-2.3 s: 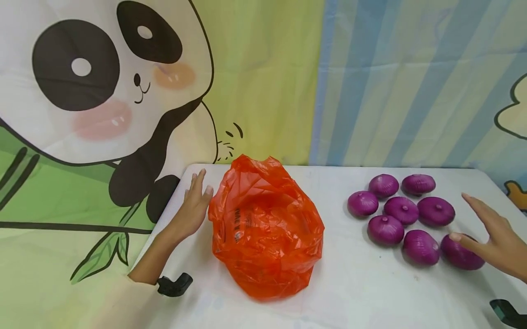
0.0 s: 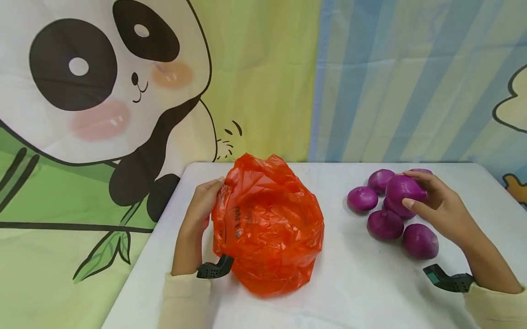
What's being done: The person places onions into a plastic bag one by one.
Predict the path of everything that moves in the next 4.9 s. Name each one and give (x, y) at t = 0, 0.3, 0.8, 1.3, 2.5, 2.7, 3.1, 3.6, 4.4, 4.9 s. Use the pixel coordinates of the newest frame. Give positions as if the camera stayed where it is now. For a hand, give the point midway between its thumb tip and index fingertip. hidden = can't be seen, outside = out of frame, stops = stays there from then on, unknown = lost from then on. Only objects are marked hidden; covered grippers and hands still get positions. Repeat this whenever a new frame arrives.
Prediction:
red plastic bag: (268, 226) (268, 226) (268, 227) (272, 228) (273, 234) (273, 234) (273, 234) (272, 234) (275, 236) (276, 237)
purple onion: (404, 195) (389, 182) (353, 158) (312, 149) (261, 195) (261, 204) (260, 211) (264, 214) (266, 220) (267, 221)
left hand: (224, 183) (225, 182) (225, 184) (233, 186) stops
right hand: (403, 189) (391, 175) (354, 150) (311, 143) (251, 191) (251, 202) (252, 210) (255, 214) (259, 215) (268, 217)

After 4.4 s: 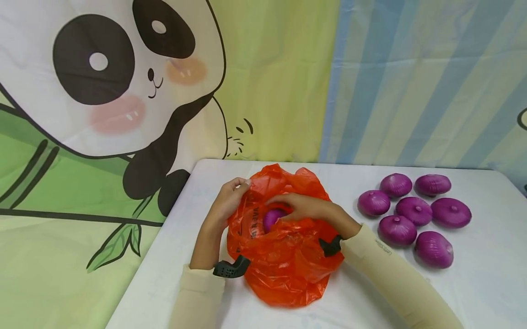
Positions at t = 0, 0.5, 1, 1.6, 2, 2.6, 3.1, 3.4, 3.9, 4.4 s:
right hand: (269, 215) (278, 217) (301, 216) (347, 207) (384, 216) (447, 234) (451, 241) (440, 245) (438, 246) (442, 237)

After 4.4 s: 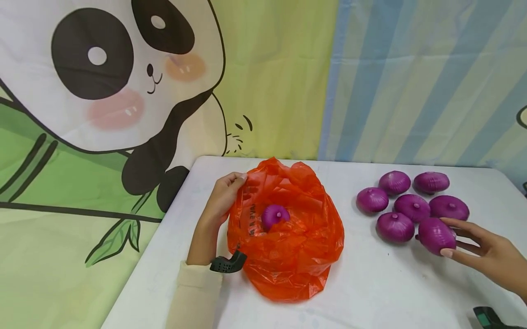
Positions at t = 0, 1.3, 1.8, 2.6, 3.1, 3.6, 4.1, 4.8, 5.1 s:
purple onion: (436, 236) (360, 185) (332, 173) (282, 171) (265, 178) (269, 183) (267, 212) stops
left hand: (245, 179) (249, 177) (251, 176) (256, 177) (254, 176) (248, 172) stops
right hand: (439, 234) (370, 189) (340, 176) (287, 172) (269, 176) (272, 179) (267, 207) (261, 209) (262, 211)

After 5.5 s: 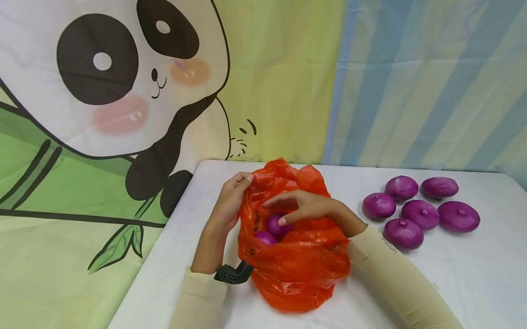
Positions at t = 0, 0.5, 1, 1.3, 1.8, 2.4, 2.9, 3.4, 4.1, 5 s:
right hand: (269, 215) (275, 213) (292, 215) (305, 216) (327, 226) (359, 232) (385, 229) (412, 224) (413, 230) (398, 235)

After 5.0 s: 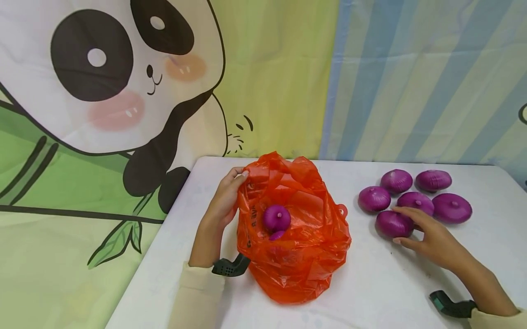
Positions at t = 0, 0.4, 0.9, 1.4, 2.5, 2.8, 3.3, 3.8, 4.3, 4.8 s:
purple onion: (394, 224) (396, 225) (390, 212) (371, 197) (311, 168) (299, 169) (281, 181) (267, 206) (260, 214) (264, 235)
right hand: (393, 227) (395, 228) (393, 214) (377, 199) (318, 168) (304, 169) (284, 179) (264, 206) (254, 213) (262, 215)

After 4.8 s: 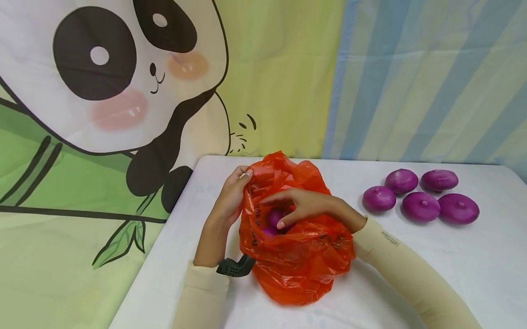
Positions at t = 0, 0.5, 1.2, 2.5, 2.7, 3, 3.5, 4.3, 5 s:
purple onion: (379, 198) (379, 198) (379, 198) (379, 198) (383, 199) (381, 199) (378, 193) (364, 183) (341, 177)
right hand: (267, 215) (282, 212) (321, 202) (380, 194) (378, 195) (377, 200) (375, 194) (365, 181) (345, 175)

